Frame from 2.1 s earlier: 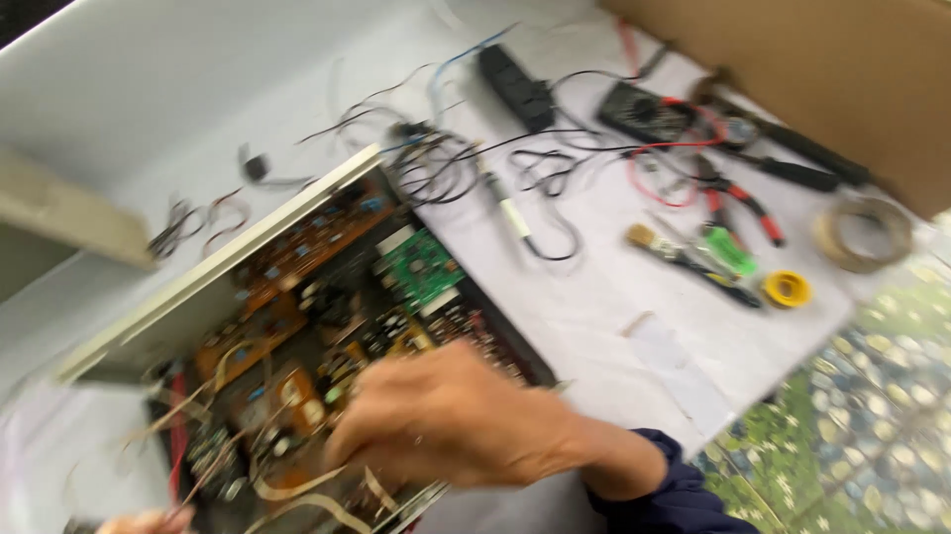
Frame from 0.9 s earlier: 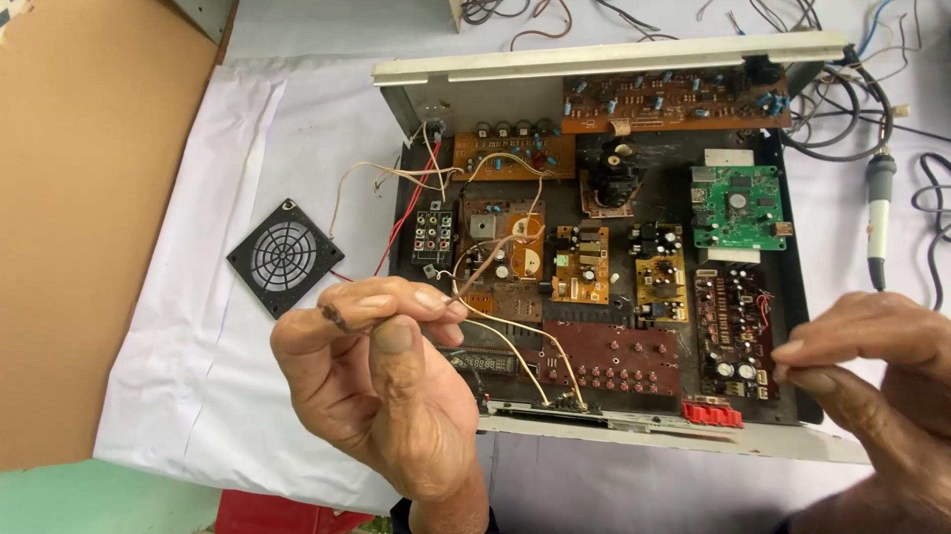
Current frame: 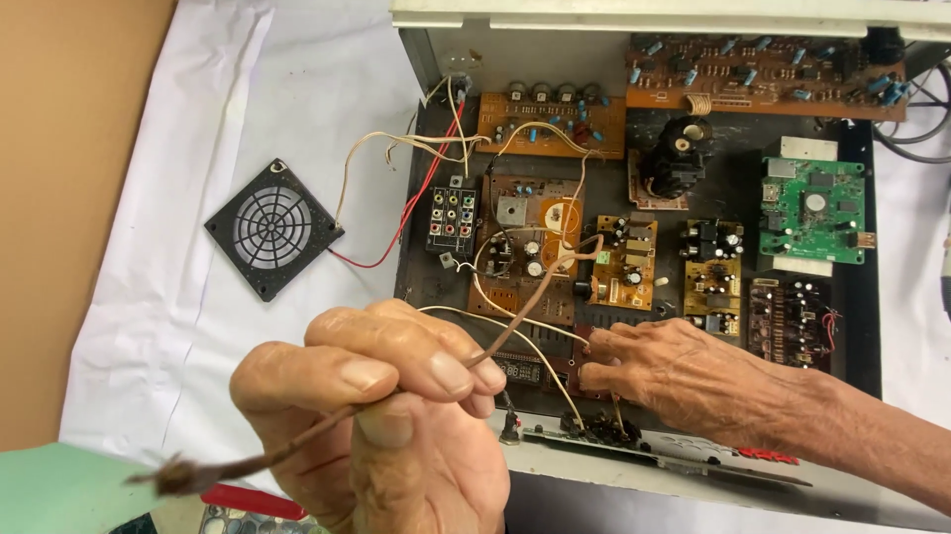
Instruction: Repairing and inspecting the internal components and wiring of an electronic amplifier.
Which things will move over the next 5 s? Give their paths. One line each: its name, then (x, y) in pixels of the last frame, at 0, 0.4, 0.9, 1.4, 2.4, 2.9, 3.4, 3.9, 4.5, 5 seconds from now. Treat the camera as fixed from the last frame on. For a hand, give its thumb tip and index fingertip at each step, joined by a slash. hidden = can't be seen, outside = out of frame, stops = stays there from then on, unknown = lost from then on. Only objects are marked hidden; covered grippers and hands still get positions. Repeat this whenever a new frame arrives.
brown wire: (490, 349) (496, 348) (493, 338) (505, 338) (506, 331) (449, 367) (409, 395) (415, 383) (373, 362) (378, 359)
bunch of cream wires: (404, 139) (404, 139) (404, 139) (404, 139) (404, 139) (404, 139) (404, 139) (404, 139) (414, 160) (400, 156)
left hand: (389, 406)/(373, 389) (410, 389)/(388, 383) (391, 402)/(365, 385) (404, 400)/(377, 384) (410, 396)/(387, 380) (324, 455)/(307, 438) (268, 482)/(246, 485) (281, 476)/(286, 435) (264, 427)/(249, 412) (257, 436)/(246, 418)
right hand: (648, 372)/(593, 388) (613, 383)/(593, 401) (585, 380)/(571, 373) (602, 386)/(551, 359) (595, 380)/(557, 343) (614, 227)/(588, 182) (557, 179)/(566, 185) (536, 139)/(529, 156) (448, 123)/(473, 109) (411, 132)/(409, 100)

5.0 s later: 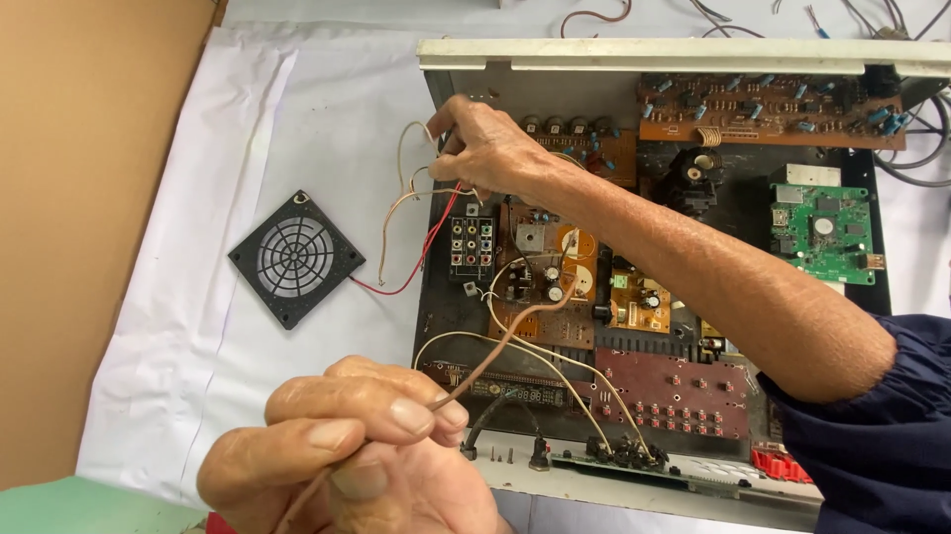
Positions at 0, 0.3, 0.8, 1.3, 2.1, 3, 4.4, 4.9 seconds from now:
brown wire: (458, 392) (470, 393) (481, 392) (504, 392) (510, 403) (537, 403) (569, 439) (555, 434)
bunch of cream wires: (423, 190) (415, 189) (433, 193) (461, 206) (489, 204) (480, 210) (662, 232) (555, 196)
left hand: (358, 466)/(342, 449) (372, 465)/(350, 453) (380, 463)/(361, 447) (394, 464)/(381, 451) (407, 479)/(384, 454) (419, 501)/(421, 454) (488, 491)/(462, 477) (471, 480)/(449, 469)
right hand: (436, 168)/(433, 138) (421, 197)/(402, 184) (425, 204)/(437, 196) (435, 208)/(438, 208) (447, 211)/(456, 209) (426, 210)/(421, 209) (635, 198)/(622, 199) (555, 189)/(541, 188)

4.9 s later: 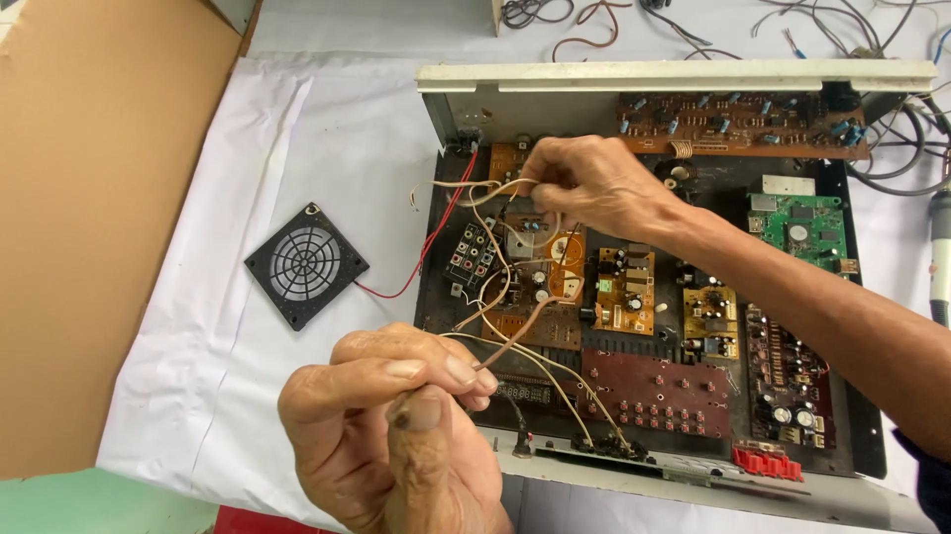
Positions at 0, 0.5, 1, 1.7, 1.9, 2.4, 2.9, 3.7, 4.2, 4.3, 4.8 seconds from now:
brown wire: (490, 359) (454, 343) (462, 339) (462, 345) (469, 370) (494, 351) (487, 367) (471, 367) (481, 367) (477, 366) (455, 373)
bunch of cream wires: (520, 190) (469, 231) (458, 242) (458, 200) (461, 200) (454, 218) (454, 218) (482, 190) (477, 179) (477, 178) (468, 188)
left hand: (419, 388)/(406, 385) (375, 396)/(365, 375) (368, 392)/(369, 379) (386, 393)/(368, 384) (392, 412)/(372, 407) (456, 360)/(437, 365) (444, 380)/(424, 392) (394, 407)/(371, 406) (382, 417)/(363, 407) (368, 420)/(359, 408) (355, 425)/(340, 409)
right hand: (539, 193)/(527, 193) (475, 218)/(477, 231) (450, 230)/(455, 245) (469, 201)/(477, 208) (474, 185)/(475, 204) (474, 246)/(488, 249) (490, 274)/(490, 285) (513, 176)/(515, 186) (512, 180)/(514, 195) (511, 181)/(513, 193) (532, 193)/(524, 190)

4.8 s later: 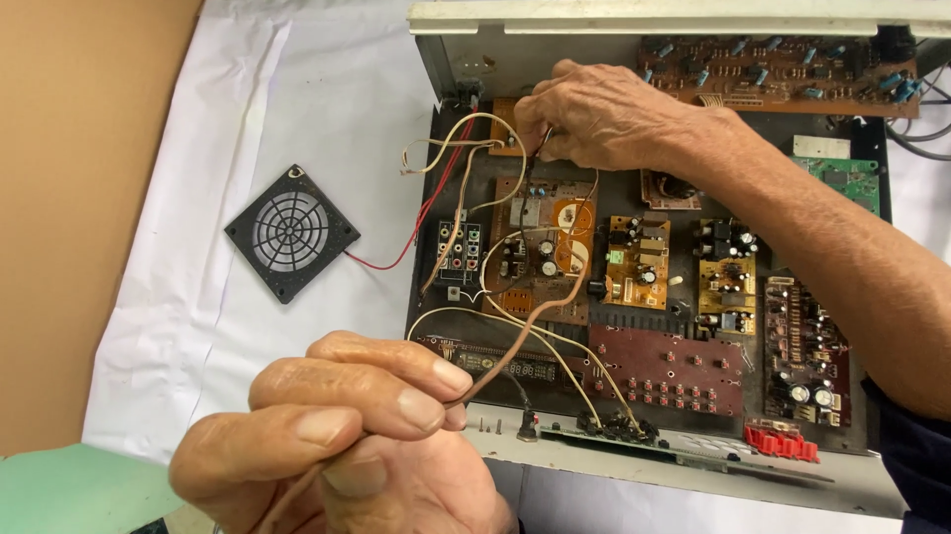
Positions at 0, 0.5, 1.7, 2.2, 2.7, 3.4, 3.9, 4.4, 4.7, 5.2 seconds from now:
brown wire: (483, 383) (452, 372) (419, 350) (477, 362) (551, 359) (768, 303) (799, 354) (776, 355) (763, 373) (654, 349)
thin black wire: (535, 160) (545, 168) (581, 205) (581, 207) (562, 204) (527, 186) stops
left hand: (354, 460)/(333, 433) (302, 438)/(296, 413) (275, 397)/(272, 386) (331, 398)/(324, 387) (446, 371)/(434, 369) (516, 366)/(476, 312) (470, 414)/(443, 382) (483, 416)/(465, 398) (423, 438)/(403, 433) (262, 441)/(267, 428)
right hand: (544, 153)/(535, 150) (560, 144)/(551, 142) (602, 173)/(594, 169) (605, 189)/(592, 181) (591, 186)/(559, 187) (822, 307)/(766, 313) (835, 340)/(809, 332) (797, 332)/(774, 323) (790, 367)/(767, 363) (677, 258)/(674, 256)

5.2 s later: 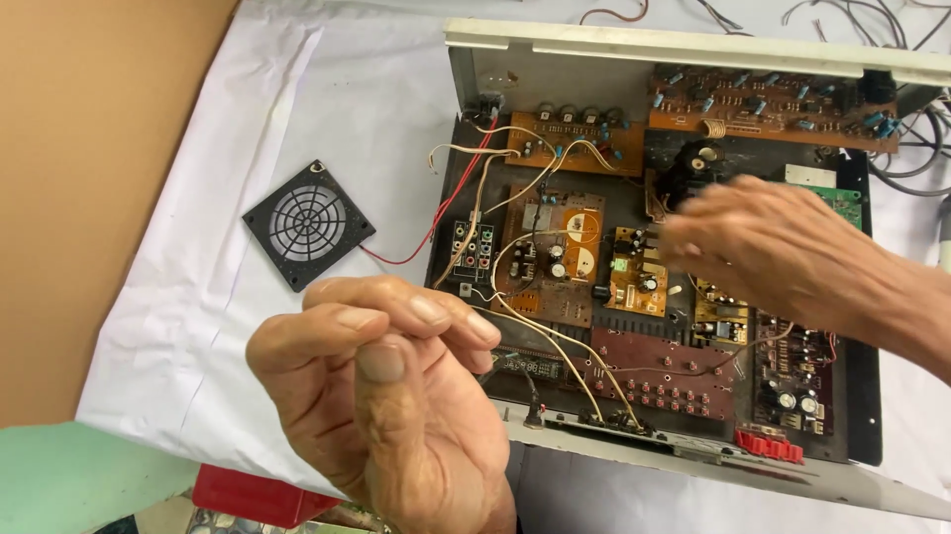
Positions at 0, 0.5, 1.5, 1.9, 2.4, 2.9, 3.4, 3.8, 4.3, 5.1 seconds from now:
black RCA jack block: (473, 251) (473, 251) (473, 251) (473, 251) (473, 251) (462, 256) (496, 253) (519, 222) (495, 234) (490, 237)
thin black wire: (544, 184) (531, 207) (571, 165) (540, 167) (482, 171) (482, 171) (540, 174) (587, 176) stops
left hand: (373, 343)/(373, 336) (370, 315)/(370, 312) (520, 237)/(536, 217) (427, 271)/(420, 256) (394, 283)/(389, 277) (394, 285)/(388, 283) (543, 248)/(521, 204) (575, 240)/(509, 152) (528, 251)/(495, 166) (526, 249)/(488, 175)
right hand: (682, 264)/(678, 263) (550, 199)/(519, 177) (597, 147)/(591, 135) (518, 247)/(514, 224) (502, 270)/(514, 272) (465, 249)/(489, 254) (516, 202)/(518, 226) (564, 142)/(541, 172) (579, 152)/(554, 163) (614, 150)/(600, 148)

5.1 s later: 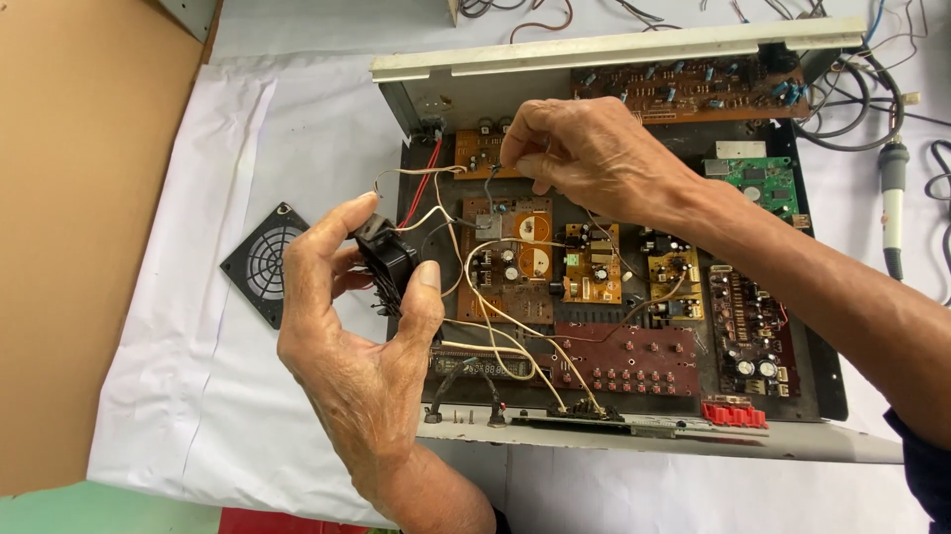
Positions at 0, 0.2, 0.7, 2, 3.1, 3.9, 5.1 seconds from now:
black RCA jack block: (386, 264) (385, 260) (361, 254) (260, 245) (249, 209) (206, 186) (243, 259)
bunch of cream wires: (438, 174) (438, 174) (438, 174) (432, 212) hidden (365, 188) (367, 196)
left hand: (421, 270)/(371, 211) (411, 269)/(357, 208) (410, 266)/(340, 205) (410, 243)/(348, 193) (410, 239)/(355, 196) (413, 235)/(357, 191) (422, 246)/(331, 182)
right hand: (524, 163)/(511, 162) (519, 161)/(505, 160) (503, 207)/(499, 216) (432, 215)/(412, 204) (414, 205)/(406, 196) (397, 180)/(403, 185) (516, 263)/(505, 263)

